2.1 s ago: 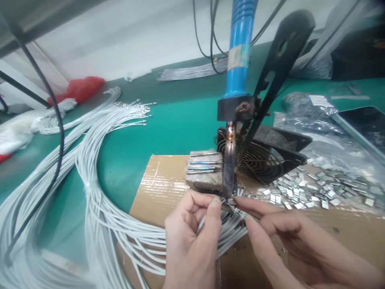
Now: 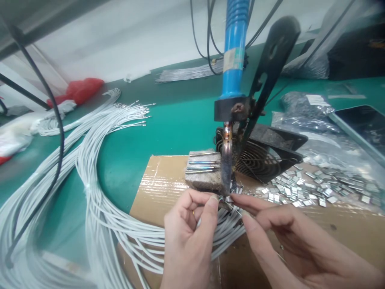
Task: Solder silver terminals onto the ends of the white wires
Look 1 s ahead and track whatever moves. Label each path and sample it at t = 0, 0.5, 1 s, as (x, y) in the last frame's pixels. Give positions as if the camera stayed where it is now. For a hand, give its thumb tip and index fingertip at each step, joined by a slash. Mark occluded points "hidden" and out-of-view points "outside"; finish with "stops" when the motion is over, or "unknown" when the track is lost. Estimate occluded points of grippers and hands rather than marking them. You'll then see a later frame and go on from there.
white wire with silver terminal: (220, 207) (220, 206) (234, 259)
left hand: (213, 195)/(213, 210) (215, 194)/(212, 208) (201, 205)/(199, 221)

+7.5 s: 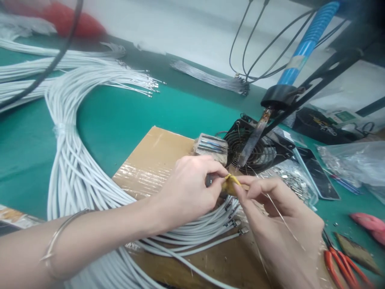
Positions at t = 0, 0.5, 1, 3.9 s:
yellow cleaning sponge: (232, 185) (241, 178) (233, 180) outside
thin solder wire: (280, 214) (293, 204) (288, 205) hidden
right hand: (235, 186)/(249, 202) (244, 181)/(262, 196) (239, 180)/(257, 196) (346, 171)/(339, 164)

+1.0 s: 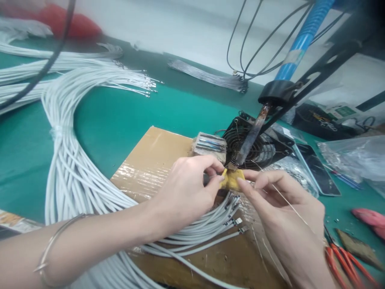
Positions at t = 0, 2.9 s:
yellow cleaning sponge: (232, 179) outside
right hand: (238, 179)/(256, 195) (347, 167)/(339, 160)

